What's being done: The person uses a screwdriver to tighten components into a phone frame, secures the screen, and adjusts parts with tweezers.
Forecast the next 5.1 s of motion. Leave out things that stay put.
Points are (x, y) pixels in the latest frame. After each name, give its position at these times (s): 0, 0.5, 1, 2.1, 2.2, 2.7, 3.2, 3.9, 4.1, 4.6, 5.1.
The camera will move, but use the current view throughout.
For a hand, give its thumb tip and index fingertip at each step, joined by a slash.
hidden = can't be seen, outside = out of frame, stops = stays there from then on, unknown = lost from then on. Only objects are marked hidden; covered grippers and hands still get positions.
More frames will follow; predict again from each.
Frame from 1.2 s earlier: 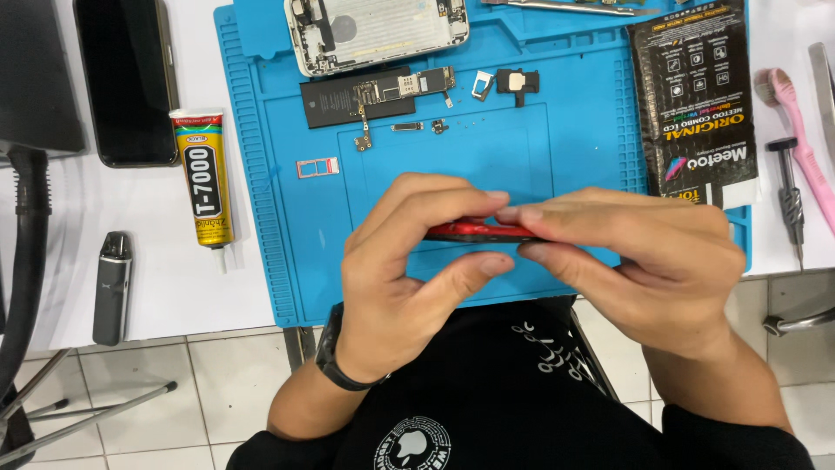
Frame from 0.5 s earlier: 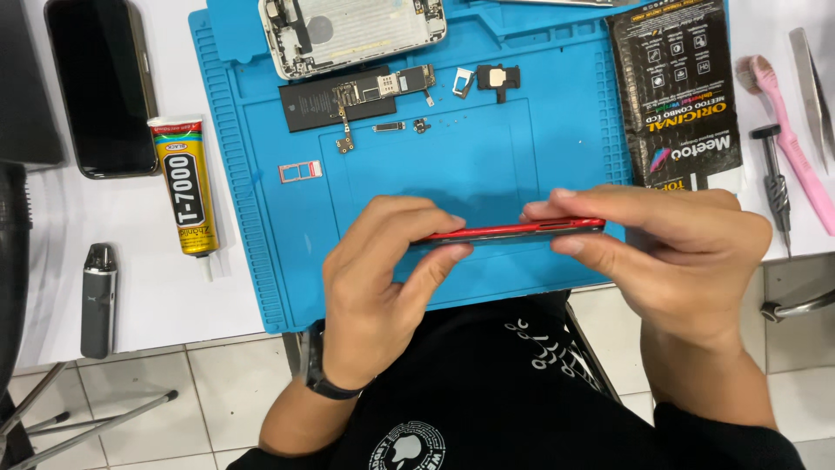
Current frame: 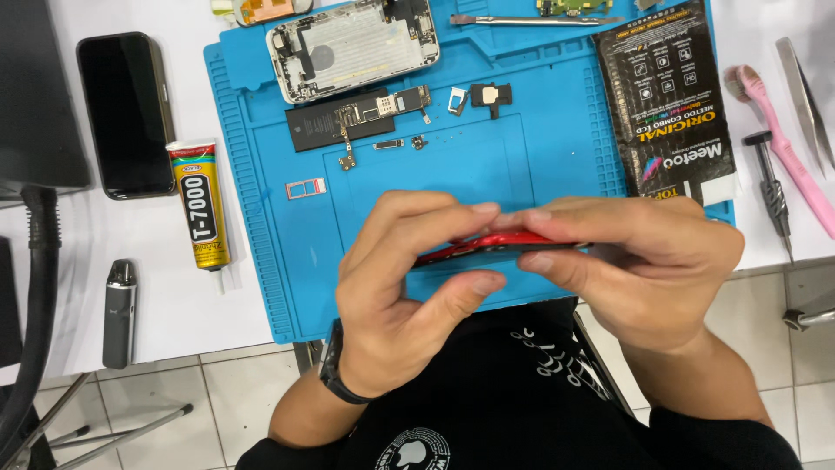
red smartphone: (498, 245) (494, 234) (548, 257) (496, 254) (490, 258) (484, 263) (471, 265) (483, 264) (503, 280) (515, 277) (543, 284)
left hand: (487, 271)/(478, 220) (495, 253)/(484, 211) (529, 262)/(528, 255) (469, 263)/(466, 251) (476, 265)/(475, 256) (474, 271)/(473, 260) (470, 273)/(462, 252) (459, 284)/(442, 256) (473, 293)/(470, 264) (501, 295)/(488, 254) (528, 291)/(521, 278)
right hand: (524, 259)/(542, 217) (524, 241)/(543, 208) (562, 262)/(564, 246) (518, 260)/(521, 241) (504, 269)/(506, 242) (500, 269)/(500, 245) (488, 267)/(485, 249) (529, 268)/(542, 237) (509, 307)/(521, 247) (527, 284)/(540, 250) (548, 305)/(559, 258)

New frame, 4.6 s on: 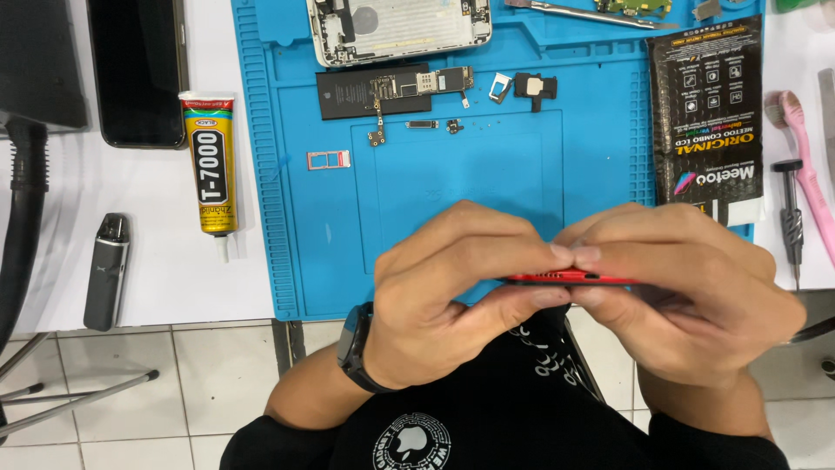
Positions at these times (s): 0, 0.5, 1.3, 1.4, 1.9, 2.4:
red smartphone: (569, 278) (598, 288) (599, 274) (592, 270) (581, 263) (579, 280)
left hand: (562, 295)/(553, 251) (586, 294)/(585, 280) (582, 272)/(580, 275) (576, 275)/(574, 267) (545, 278)/(534, 256) (533, 300)/(513, 270)
right hand: (572, 286)/(592, 252) (594, 310)/(613, 263) (613, 275)/(623, 257) (620, 274)/(626, 255) (641, 269)/(645, 251) (669, 291)/(670, 273)

